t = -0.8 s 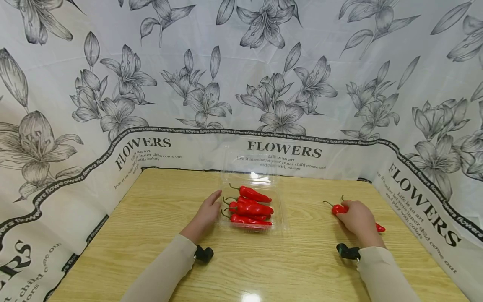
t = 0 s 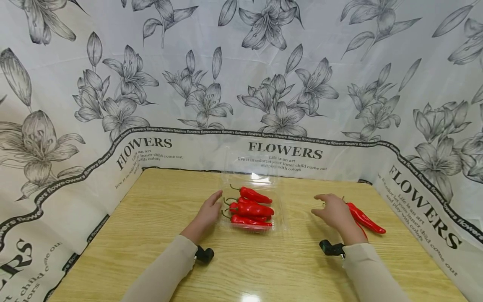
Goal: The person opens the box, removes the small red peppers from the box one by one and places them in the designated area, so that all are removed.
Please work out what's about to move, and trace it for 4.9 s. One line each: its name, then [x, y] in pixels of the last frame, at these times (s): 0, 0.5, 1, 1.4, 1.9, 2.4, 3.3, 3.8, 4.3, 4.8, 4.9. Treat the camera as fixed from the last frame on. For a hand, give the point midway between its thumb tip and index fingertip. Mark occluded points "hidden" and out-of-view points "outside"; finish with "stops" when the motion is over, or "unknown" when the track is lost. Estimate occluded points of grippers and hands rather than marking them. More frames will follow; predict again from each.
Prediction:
right hand: [319, 204] [306, 203] [296, 202] [286, 203] [276, 206] [269, 209] [260, 209] stops

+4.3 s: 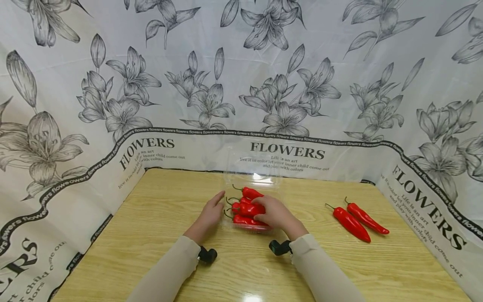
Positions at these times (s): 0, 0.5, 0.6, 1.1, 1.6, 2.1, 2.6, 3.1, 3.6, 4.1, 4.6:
small red pepper: [254, 210] [255, 209] [255, 208] [258, 204] [265, 201] [275, 199] [287, 200] [302, 202] [316, 206] [328, 210] [344, 209]
right hand: [260, 210] [261, 209] [261, 207] [265, 204] [270, 203] [279, 199] [292, 200] [308, 203] [322, 207] [336, 213] [351, 209]

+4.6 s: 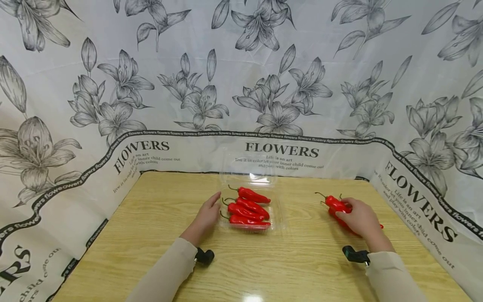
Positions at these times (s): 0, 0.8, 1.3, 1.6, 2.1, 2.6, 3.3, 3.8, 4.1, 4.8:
small red pepper: [338, 206] [347, 206] [350, 207] [350, 207] [348, 208] [347, 211] [354, 219] stops
right hand: [345, 206] [357, 208] [360, 208] [361, 209] [359, 211] [359, 211] [341, 203] [325, 197] [318, 194] [304, 190]

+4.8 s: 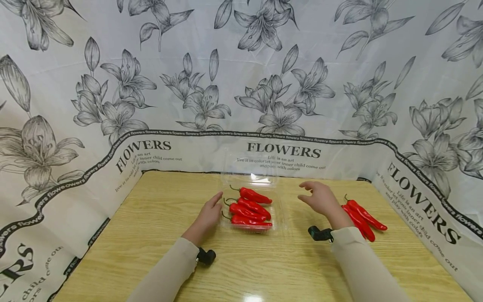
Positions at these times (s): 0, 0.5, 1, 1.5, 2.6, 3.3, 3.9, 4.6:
right hand: [306, 190] [295, 187] [286, 184] [277, 184] [263, 188] [259, 192] stops

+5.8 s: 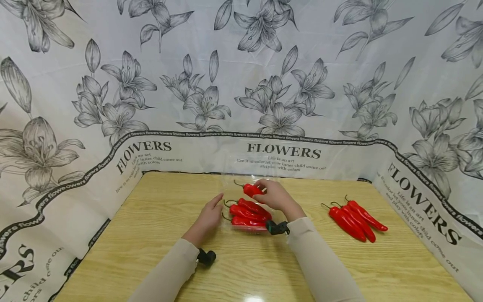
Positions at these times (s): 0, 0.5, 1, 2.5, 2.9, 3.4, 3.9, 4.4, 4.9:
small red pepper: [254, 191] [258, 190] [267, 188] [304, 195] [315, 196] [331, 196] [343, 196] [350, 202] [352, 207]
right hand: [260, 192] [264, 190] [273, 189] [310, 193] [320, 194] [335, 194] [348, 195] [356, 202] [359, 207]

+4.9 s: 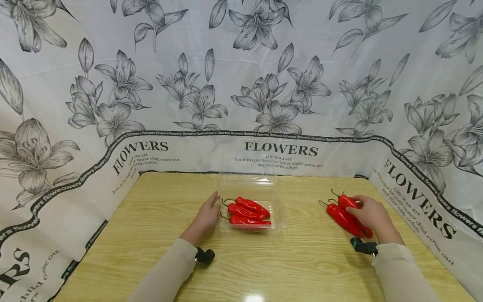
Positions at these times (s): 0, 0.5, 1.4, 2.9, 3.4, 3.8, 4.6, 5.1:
small red pepper: [349, 204] [349, 205] [352, 207] [361, 213] stops
right hand: [356, 203] [356, 205] [356, 203] [303, 191] [287, 195] [277, 199] [261, 210] [255, 214]

